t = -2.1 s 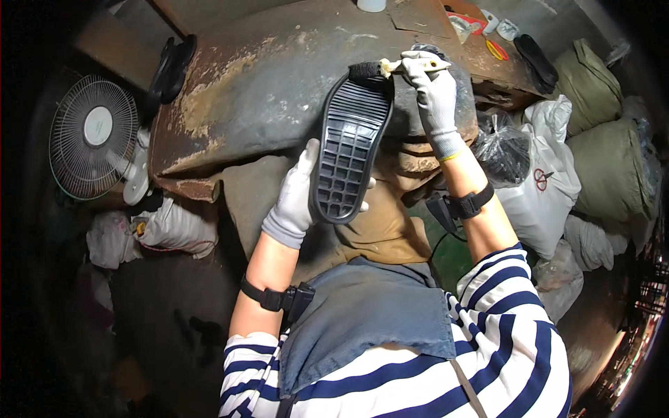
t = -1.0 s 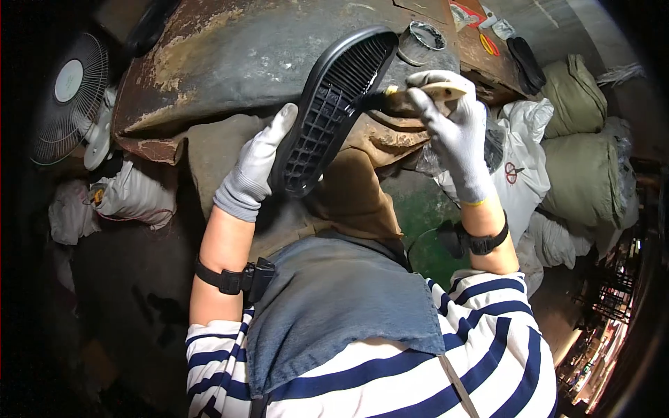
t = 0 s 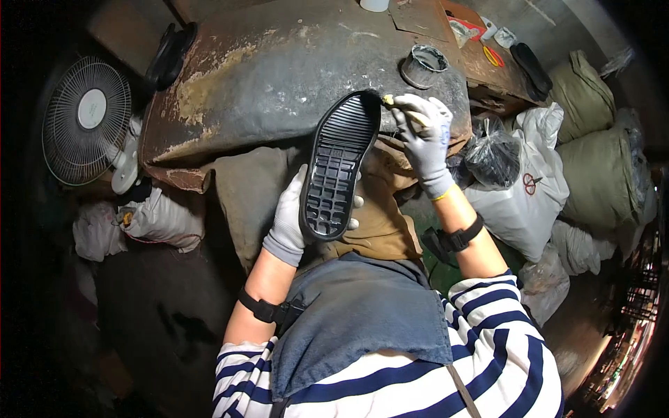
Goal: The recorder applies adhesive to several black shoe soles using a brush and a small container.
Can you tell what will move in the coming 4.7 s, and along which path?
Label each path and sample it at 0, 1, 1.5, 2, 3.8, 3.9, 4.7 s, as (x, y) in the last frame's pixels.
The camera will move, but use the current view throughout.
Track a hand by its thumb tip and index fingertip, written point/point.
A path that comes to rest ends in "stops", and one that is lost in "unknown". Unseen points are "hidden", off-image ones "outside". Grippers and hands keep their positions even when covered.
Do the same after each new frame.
black shoe sole: (339, 165) (315, 150) (276, 130) (294, 136) (309, 175) (308, 175) (246, 145)
glue brush with pale handle: (399, 106) (327, 178) (346, 211) (325, 171) (353, 104) (344, 106) (327, 224)
left hand: (304, 164)/(346, 161) (286, 155)/(315, 144) (236, 147)/(285, 134) (265, 157)/(297, 145) (275, 176)/(318, 170) (276, 174)/(320, 170) (209, 170)/(262, 143)
right hand: (393, 112)/(394, 103) (331, 192)/(324, 181) (348, 229)/(341, 221) (318, 178)/(323, 166) (344, 116)/(345, 108) (342, 114)/(343, 106) (330, 237)/(324, 229)

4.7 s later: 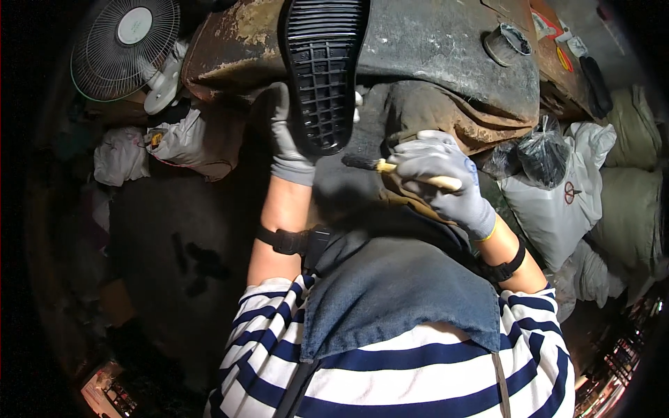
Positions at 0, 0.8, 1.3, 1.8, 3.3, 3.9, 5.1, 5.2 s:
black shoe sole: (323, 68) (165, 230) hidden hidden hidden hidden hidden hidden
glue brush with pale handle: (399, 169) (495, 94) (562, 82) (552, 68) (505, 14) (500, 3) stops
small metal glue cup: (506, 45) (506, 45) (506, 45) (504, 45) (489, 13) stops
left hand: (274, 86)/(341, 71) (176, 247)/(172, 215) (313, 89)/(330, 78) (497, 71)/(472, 20) (311, 68)/(297, 48) (246, 54)/(238, 47) (208, 3)/(210, 6) outside/(205, 0)
right hand: (403, 184)/(402, 172) (521, 112)/(516, 89) (574, 94)/(571, 87) (568, 84)/(563, 73) (531, 17)/(525, 1) (383, 63)/(375, 43) (290, 45)/(297, 26) (294, 46)/(300, 27)

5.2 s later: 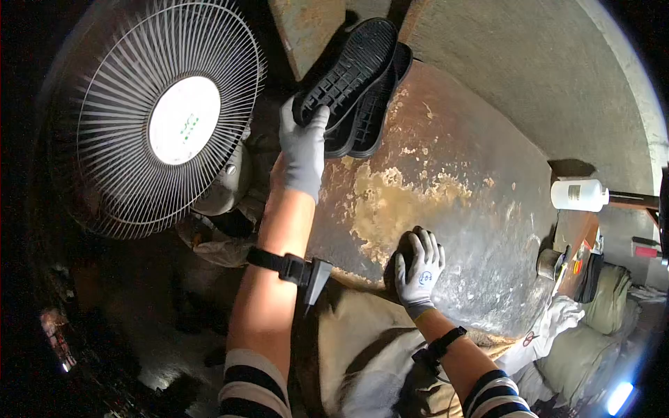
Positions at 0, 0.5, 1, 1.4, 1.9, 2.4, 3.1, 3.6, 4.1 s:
black shoe sole: (347, 71) (379, 112) (336, 83) (333, 93) (329, 91) (371, 100) (384, 88) stops
black shoe sole: (343, 127) (343, 127) (346, 115) (348, 107) (367, 110) (372, 122) (379, 139) hidden hidden
left hand: (322, 108)/(304, 95) (343, 152)/(356, 136) (304, 123)/(294, 122) (298, 130)/(306, 128) (307, 126)/(322, 116) (352, 138)/(345, 115) (303, 232)/(304, 221) (334, 325)/(331, 321) (374, 335)/(396, 334)
right hand: (396, 257)/(410, 234) (391, 258)/(404, 236) (389, 260)/(403, 237) (390, 261)/(404, 237) (392, 262)/(407, 238) (393, 260)/(407, 236) (411, 257)/(425, 233) (418, 241)/(429, 222) (413, 237)/(422, 219)

